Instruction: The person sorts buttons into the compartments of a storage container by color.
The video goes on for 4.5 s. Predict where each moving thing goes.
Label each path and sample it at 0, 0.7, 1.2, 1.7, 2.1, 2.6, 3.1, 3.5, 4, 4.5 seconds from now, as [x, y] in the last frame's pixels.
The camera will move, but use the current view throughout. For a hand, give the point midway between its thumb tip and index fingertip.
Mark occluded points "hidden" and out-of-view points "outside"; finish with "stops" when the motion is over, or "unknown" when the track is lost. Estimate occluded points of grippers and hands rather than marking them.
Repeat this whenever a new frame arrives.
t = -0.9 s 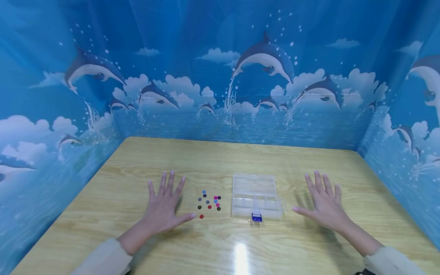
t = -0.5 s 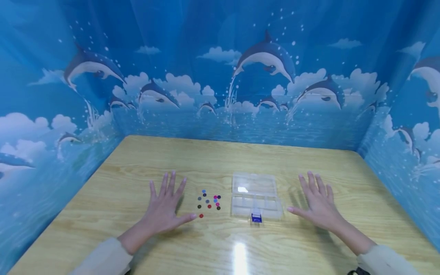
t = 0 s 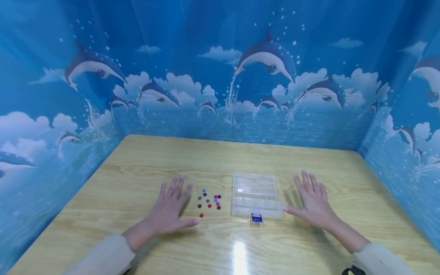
right hand: [289, 190] [281, 191] [275, 192] [271, 192] [269, 192] [269, 193] [270, 196] [269, 197] unknown

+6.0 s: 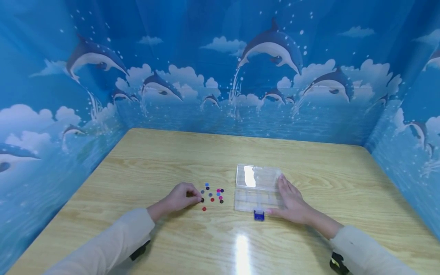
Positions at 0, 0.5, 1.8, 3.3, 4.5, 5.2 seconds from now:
dark brown button: [203, 199] [203, 196] [213, 190] [228, 190] [238, 189] [242, 192]
left hand: [200, 200] [200, 197] [209, 192] [225, 192] [235, 190] [239, 193]

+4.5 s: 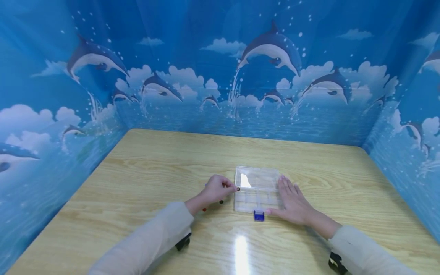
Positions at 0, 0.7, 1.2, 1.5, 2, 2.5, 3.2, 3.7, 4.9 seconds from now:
left hand: [235, 191] [239, 193] [240, 193] [240, 190] [234, 188] [230, 190] [224, 199] [222, 204] [222, 203]

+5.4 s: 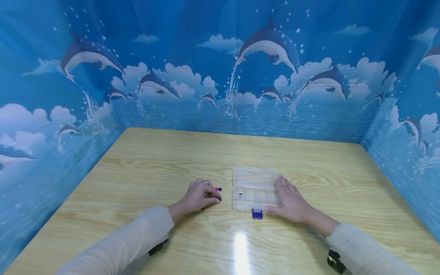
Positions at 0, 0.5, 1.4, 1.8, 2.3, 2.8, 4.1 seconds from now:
dark brown button: [219, 199] [219, 200] [218, 199] [219, 195] [221, 192] [226, 190] [239, 188]
left hand: [220, 201] [219, 201] [217, 198] [217, 195] [218, 194] [222, 191] [236, 188]

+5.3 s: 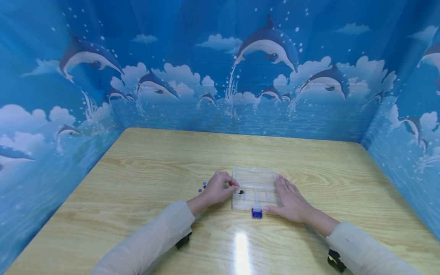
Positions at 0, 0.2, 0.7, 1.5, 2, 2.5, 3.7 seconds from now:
left hand: [238, 188] [236, 188] [230, 185] [224, 188] [217, 189] [215, 195] [212, 200]

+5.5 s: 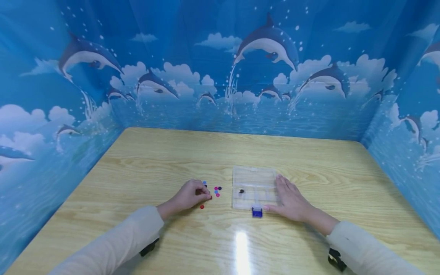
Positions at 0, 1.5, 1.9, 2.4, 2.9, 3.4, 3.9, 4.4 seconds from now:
red button: [210, 198] [219, 188] [223, 188] [228, 187] [234, 187] [240, 187] [246, 186] [251, 187]
left hand: [210, 198] [217, 189] [221, 188] [225, 187] [232, 187] [238, 187] [244, 187] [249, 187]

